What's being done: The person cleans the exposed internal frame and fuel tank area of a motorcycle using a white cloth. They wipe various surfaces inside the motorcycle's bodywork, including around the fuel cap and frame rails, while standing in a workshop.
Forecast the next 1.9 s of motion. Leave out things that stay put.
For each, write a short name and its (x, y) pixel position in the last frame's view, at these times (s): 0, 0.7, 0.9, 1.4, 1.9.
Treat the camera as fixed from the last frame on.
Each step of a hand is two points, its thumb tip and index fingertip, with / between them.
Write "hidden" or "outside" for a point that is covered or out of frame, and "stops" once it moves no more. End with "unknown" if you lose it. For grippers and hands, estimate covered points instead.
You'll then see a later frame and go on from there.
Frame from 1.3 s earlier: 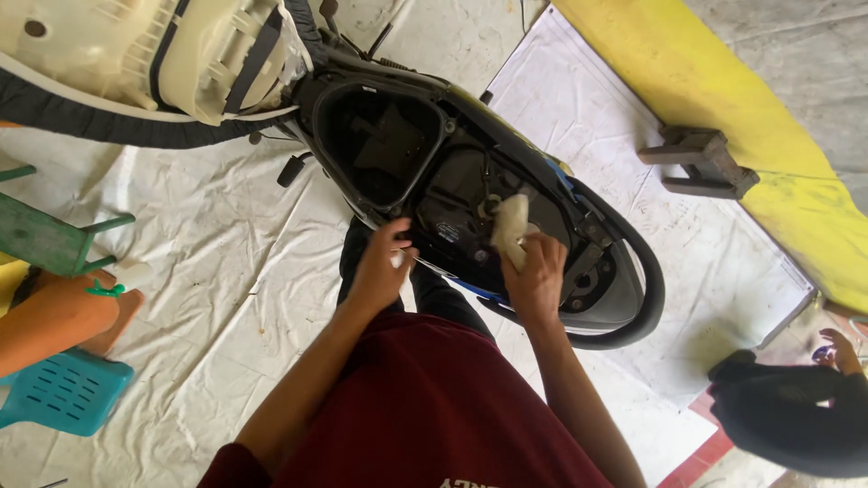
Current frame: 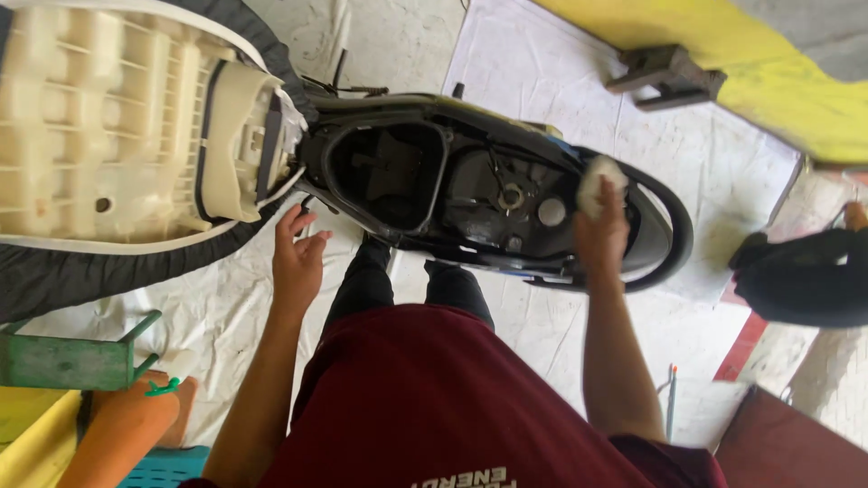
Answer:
white cloth: (598, 183) (415, 251) (460, 217) (556, 259) (556, 239)
left hand: (319, 237)/(297, 206) (410, 240)/(413, 232) (391, 234)/(404, 231) (353, 233)/(359, 223) (370, 212)/(378, 203)
right hand: (570, 209)/(583, 189) (412, 286)/(435, 224) (462, 230)/(452, 201) (564, 255)/(557, 230) (547, 258)/(548, 246)

